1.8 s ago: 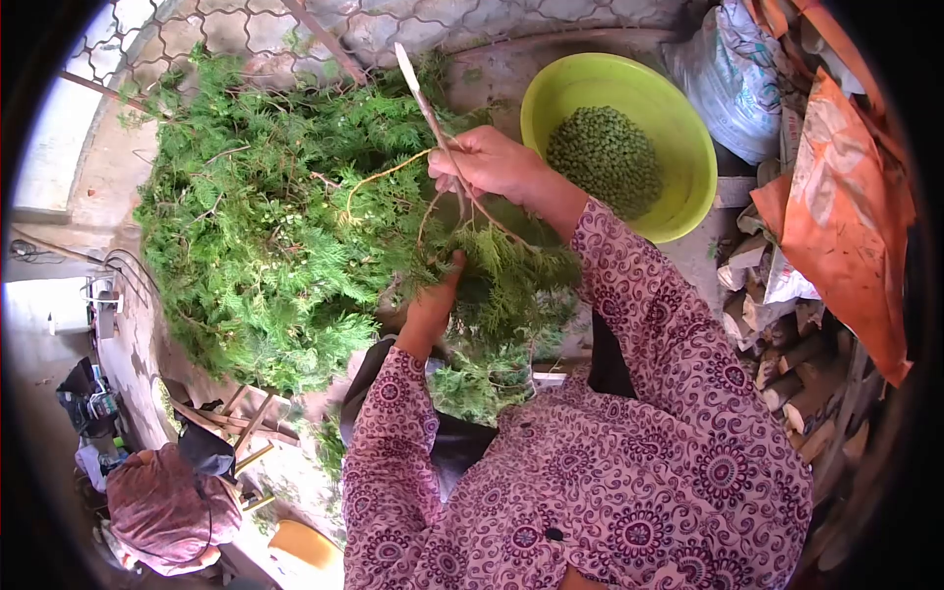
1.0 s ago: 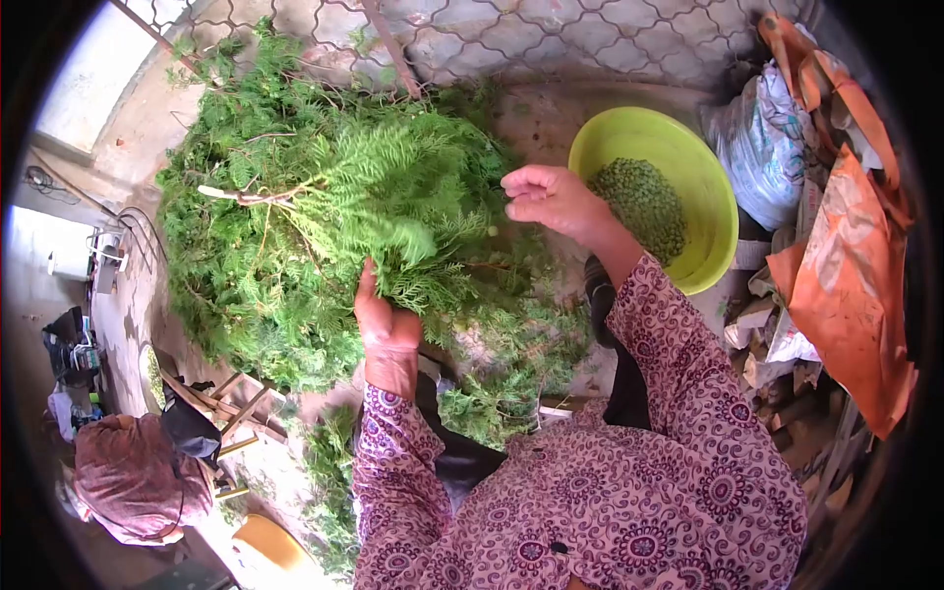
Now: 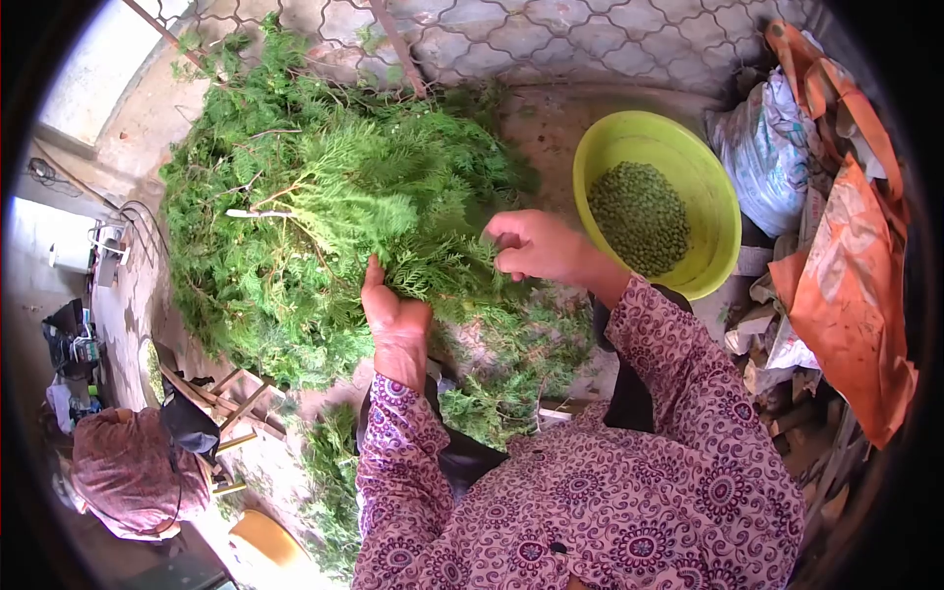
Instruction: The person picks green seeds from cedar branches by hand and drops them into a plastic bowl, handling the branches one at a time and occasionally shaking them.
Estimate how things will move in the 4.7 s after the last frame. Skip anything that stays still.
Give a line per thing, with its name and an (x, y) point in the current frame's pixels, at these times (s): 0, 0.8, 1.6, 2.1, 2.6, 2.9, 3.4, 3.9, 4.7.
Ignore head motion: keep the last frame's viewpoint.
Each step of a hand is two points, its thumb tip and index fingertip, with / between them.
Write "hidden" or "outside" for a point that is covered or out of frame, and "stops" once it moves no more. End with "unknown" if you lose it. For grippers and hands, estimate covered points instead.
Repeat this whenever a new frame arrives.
left hand: (376, 257)/(393, 238) (380, 262)/(397, 247) (389, 263)/(412, 245) (373, 263)/(391, 245) (372, 262)/(393, 240) (381, 263)/(403, 240) (376, 265)/(400, 242) (368, 263)/(390, 242) (377, 257)/(399, 237)
right hand: (501, 259)/(487, 243) (502, 246)/(497, 229) (509, 225)/(513, 206) (506, 275)/(499, 274) (480, 315)/(483, 294) (474, 309)/(475, 279) (471, 320)/(479, 305) (502, 234)/(502, 245) (509, 241)/(504, 226)

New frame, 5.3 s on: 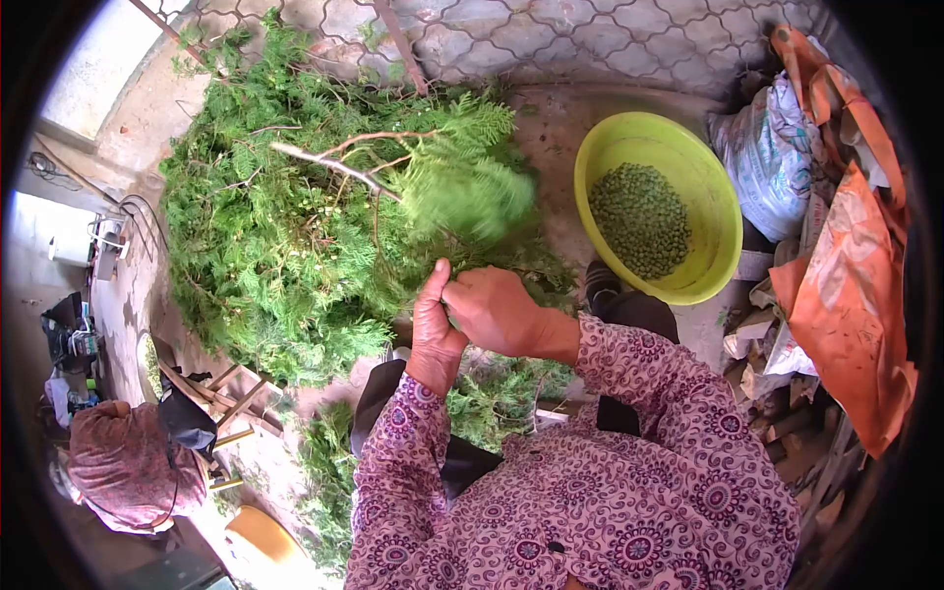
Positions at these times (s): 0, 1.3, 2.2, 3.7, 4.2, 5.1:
leafy cedar branch: (413, 209) (394, 229) (400, 229) (396, 233) (368, 236) (357, 227)
left hand: (440, 261)/(458, 256) (408, 258)/(415, 243) (410, 252)/(422, 243) (404, 254)/(416, 241) (372, 254)/(381, 243) (364, 257)/(370, 249)
right hand: (456, 310)/(462, 304) (464, 299)/(460, 283) (479, 270)/(473, 260) (462, 285)/(463, 306) (482, 286)/(477, 286) (497, 258)/(500, 263)

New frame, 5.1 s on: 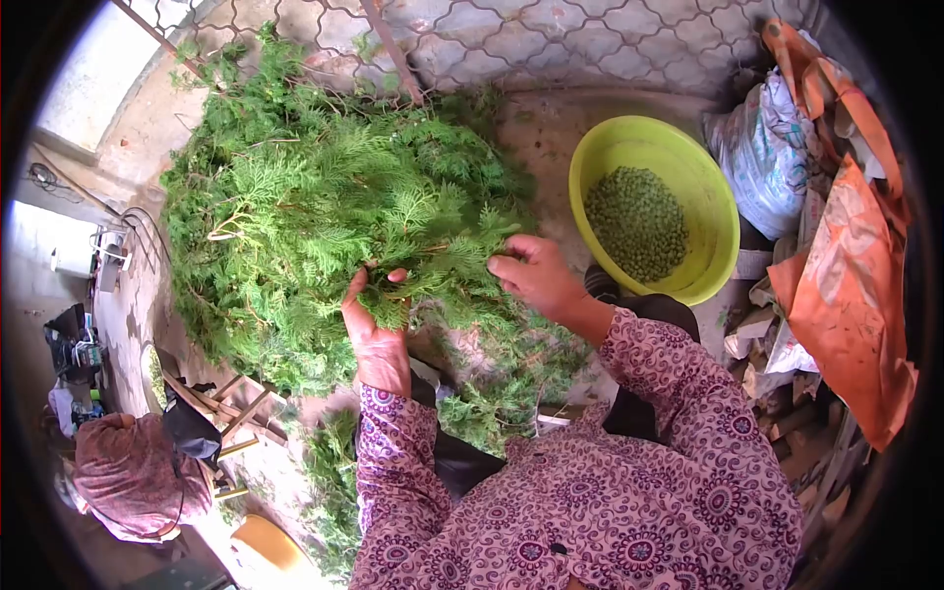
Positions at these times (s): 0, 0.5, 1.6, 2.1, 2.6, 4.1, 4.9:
leafy cedar branch: (354, 239) (340, 246) (371, 225) (374, 227) (354, 244) (366, 247) (463, 236)
left hand: (361, 268)/(367, 260) (346, 272)/(352, 264) (388, 266)/(398, 264) (398, 271)/(411, 261) (363, 281)/(375, 269) (368, 273)/(382, 263) (466, 287)/(464, 274)
right hand: (491, 266)/(495, 271) (644, 147)/(645, 130) (474, 289)/(477, 282) (497, 245)/(501, 256) (478, 282)/(478, 270) (579, 198)/(565, 195) (479, 258)/(468, 262)

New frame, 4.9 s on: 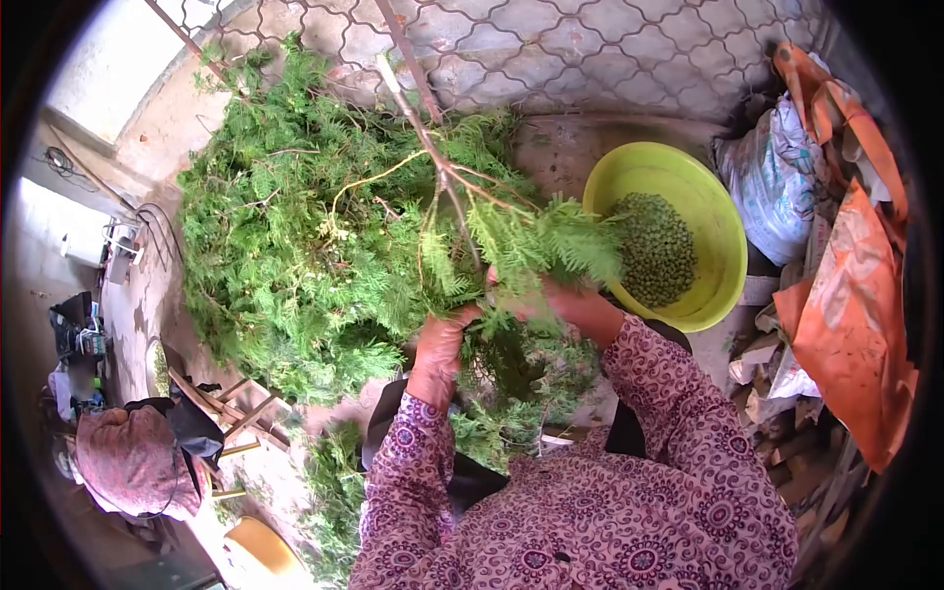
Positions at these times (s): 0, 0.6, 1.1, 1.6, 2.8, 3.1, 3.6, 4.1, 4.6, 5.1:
leafy cedar branch: (479, 258) (383, 267) (389, 270) (430, 255) (432, 310) (430, 301) (450, 298) (433, 299) (443, 299) (453, 293)
left hand: (481, 307)/(479, 294) (382, 301)/(397, 296) (393, 323)/(413, 313) (425, 324)/(438, 315) (481, 317)/(482, 302) (477, 301)/(479, 299) (493, 305)/(496, 309) (486, 303)/(486, 313) (496, 314)/(497, 307) (485, 303)/(486, 297)
right hand: (494, 280)/(483, 282) (611, 198)/(609, 181) (567, 221)/(564, 198) (539, 232)/(522, 206) (500, 326)/(504, 324) (511, 301)/(502, 271) (510, 306)/(513, 295) (533, 259)/(529, 257) (509, 302)/(514, 303) (516, 289)/(506, 282)

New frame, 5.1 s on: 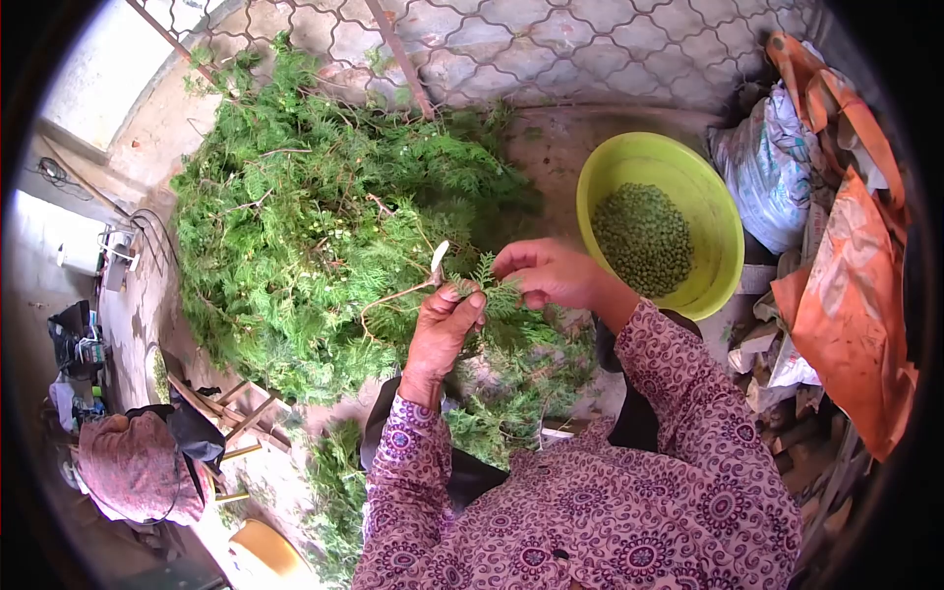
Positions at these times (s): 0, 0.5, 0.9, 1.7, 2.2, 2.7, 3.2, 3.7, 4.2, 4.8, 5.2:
leafy cedar branch: (447, 288) (455, 288) (425, 279) (435, 275) (480, 253) (496, 255) (427, 251) (396, 253) (435, 254) (441, 258) (440, 260)
left hand: (480, 297)/(481, 291) (485, 302)/(486, 299) (414, 292)/(415, 281) (396, 291)/(397, 269) (442, 288)/(452, 236) (513, 309)/(514, 286) (450, 242)/(466, 266) (418, 242)/(438, 257) (467, 281)/(466, 256) (479, 270)/(473, 257) (472, 269)/(472, 261)
right hand: (511, 282)/(500, 276) (506, 301)/(496, 299) (582, 200)/(573, 196) (470, 295)/(465, 270) (496, 259)/(506, 262) (505, 254)/(518, 255) (527, 252)/(523, 249) (458, 328)/(452, 300) (498, 264)/(494, 243) (495, 271)/(481, 245) (500, 250)/(495, 234)

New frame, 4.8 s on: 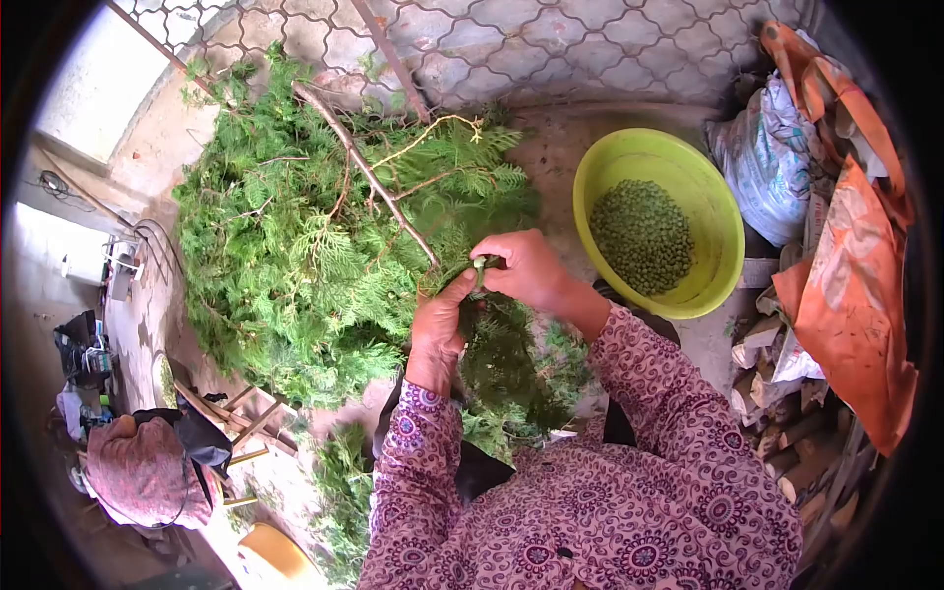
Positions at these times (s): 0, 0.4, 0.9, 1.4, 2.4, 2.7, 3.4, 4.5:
leafy cedar branch: (434, 263) (434, 264) (432, 264) (419, 267) (427, 266) (421, 267) (379, 267) (371, 266)
left hand: (471, 273)/(465, 260) (466, 272)/(465, 264) (464, 268)/(467, 264) (456, 273)/(458, 265) (460, 275)/(466, 268) (454, 272)/(461, 270) (404, 264)/(408, 271) (379, 256)/(397, 255)
right hand: (487, 274)/(473, 248) (490, 253)/(485, 237) (492, 257)/(491, 258) (481, 261)/(476, 256) (476, 255)/(476, 260) (477, 250)/(476, 259) (527, 229)/(521, 226) (480, 321)/(471, 292)

